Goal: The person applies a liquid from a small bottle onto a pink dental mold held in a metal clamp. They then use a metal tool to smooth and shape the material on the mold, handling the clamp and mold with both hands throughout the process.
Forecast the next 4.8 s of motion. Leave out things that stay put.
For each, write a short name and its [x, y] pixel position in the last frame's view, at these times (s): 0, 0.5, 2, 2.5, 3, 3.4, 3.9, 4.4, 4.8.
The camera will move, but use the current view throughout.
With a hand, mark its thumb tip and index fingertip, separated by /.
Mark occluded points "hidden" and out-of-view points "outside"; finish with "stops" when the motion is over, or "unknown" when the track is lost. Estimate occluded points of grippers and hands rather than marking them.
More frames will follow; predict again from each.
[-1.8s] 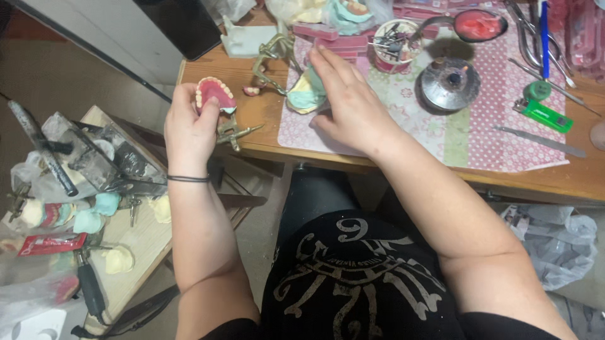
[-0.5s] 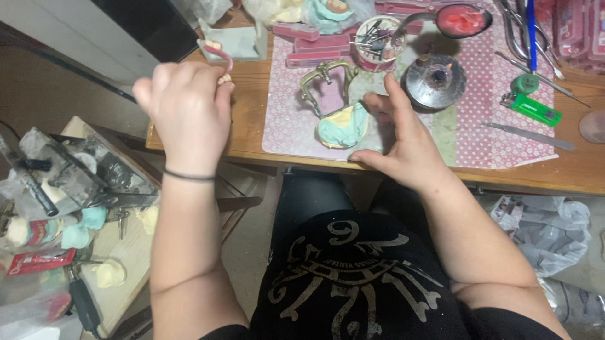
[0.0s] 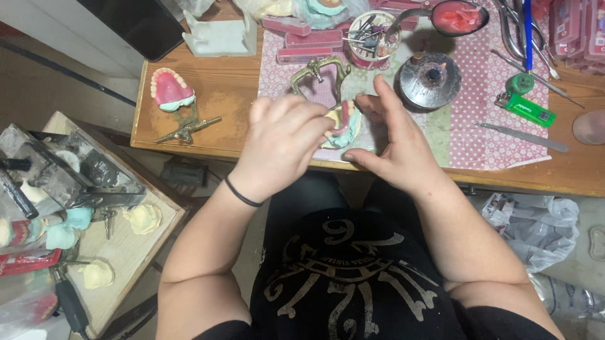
teal and yellow dental cast on brass clamp: [337, 113] [335, 119] [329, 115] [330, 116] [331, 117] [331, 117] [334, 129] [327, 131] [336, 128]
small curved pink partial denture: [344, 115] [285, 112] [339, 132] [336, 135] [338, 135] [339, 132] [336, 124] stops
left hand: [326, 130]/[330, 123] [284, 136]/[286, 122] [321, 140]/[328, 131] [321, 136]/[323, 132] [323, 134]/[328, 135] [331, 151]/[332, 133] [327, 145]/[335, 125] stops
right hand: [345, 158]/[377, 81] [339, 141]/[349, 103] [333, 159]/[356, 90] [349, 147]/[347, 117] [360, 136]/[344, 122] [342, 149]/[341, 119] [329, 155]/[347, 113] [333, 129]/[339, 122] [400, 99]/[388, 117]

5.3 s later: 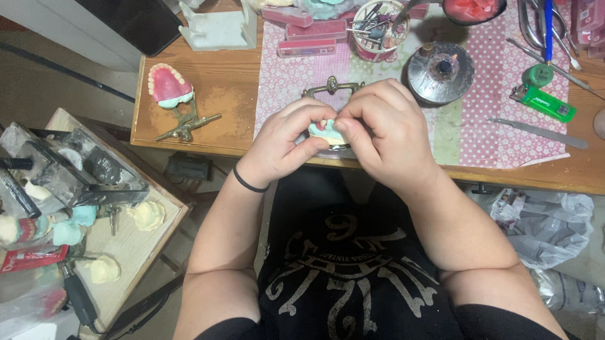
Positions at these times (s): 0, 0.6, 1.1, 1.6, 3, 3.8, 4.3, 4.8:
teal and yellow dental cast on brass clamp: [330, 128] [340, 124] [339, 125] [340, 131] [359, 123] [346, 116] [341, 106] [346, 97]
small curved pink partial denture: [322, 125] [341, 121] [341, 121] [344, 128] [359, 135] [349, 147] [355, 137] [361, 129]
left hand: [331, 144]/[336, 117] [332, 142]/[337, 119] [340, 160]/[342, 118] [342, 162]/[342, 127] [335, 144]/[314, 93] [340, 153]/[319, 82] [344, 141]/[335, 78] [351, 133]/[339, 61]
right hand: [337, 115]/[343, 121] [391, 90]/[396, 96] [339, 149]/[356, 99] [340, 160]/[355, 113] [361, 143]/[372, 94] [362, 146]/[367, 99] [377, 141]/[378, 97] [425, 125]/[430, 123]

